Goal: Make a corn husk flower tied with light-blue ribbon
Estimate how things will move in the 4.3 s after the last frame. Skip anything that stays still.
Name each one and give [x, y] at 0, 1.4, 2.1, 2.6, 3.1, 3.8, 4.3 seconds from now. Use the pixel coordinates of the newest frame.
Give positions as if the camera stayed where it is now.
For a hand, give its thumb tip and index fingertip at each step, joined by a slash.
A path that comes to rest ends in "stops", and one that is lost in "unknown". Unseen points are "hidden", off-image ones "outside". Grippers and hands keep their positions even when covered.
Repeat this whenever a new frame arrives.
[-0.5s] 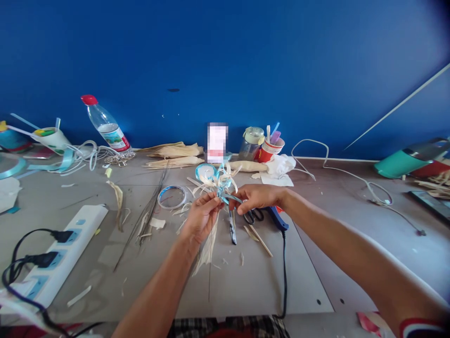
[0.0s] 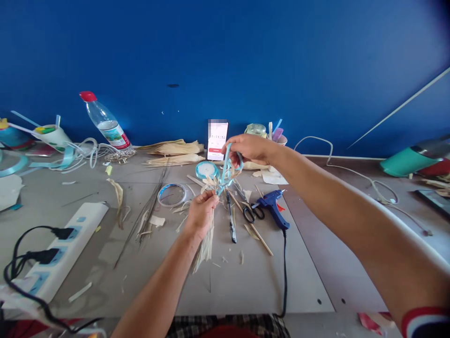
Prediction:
corn husk flower: [210, 200] [206, 203] [199, 202] [206, 201] [203, 200] [196, 195] [193, 194]
light-blue ribbon: [227, 169] [215, 184] [225, 187] [239, 157] [217, 166] [242, 167] [254, 179]
left hand: [221, 197]/[218, 197] [216, 198]/[210, 204] [209, 193]/[203, 196] [217, 197]/[212, 197] [215, 197]/[209, 199] [203, 194]/[202, 192] [201, 192]/[198, 190]
right hand: [229, 153]/[224, 155] [183, 187]/[179, 194] [252, 205]/[235, 193] [244, 140]/[237, 113] [213, 133]/[219, 155] [288, 147]/[285, 141] [295, 160]/[296, 159]

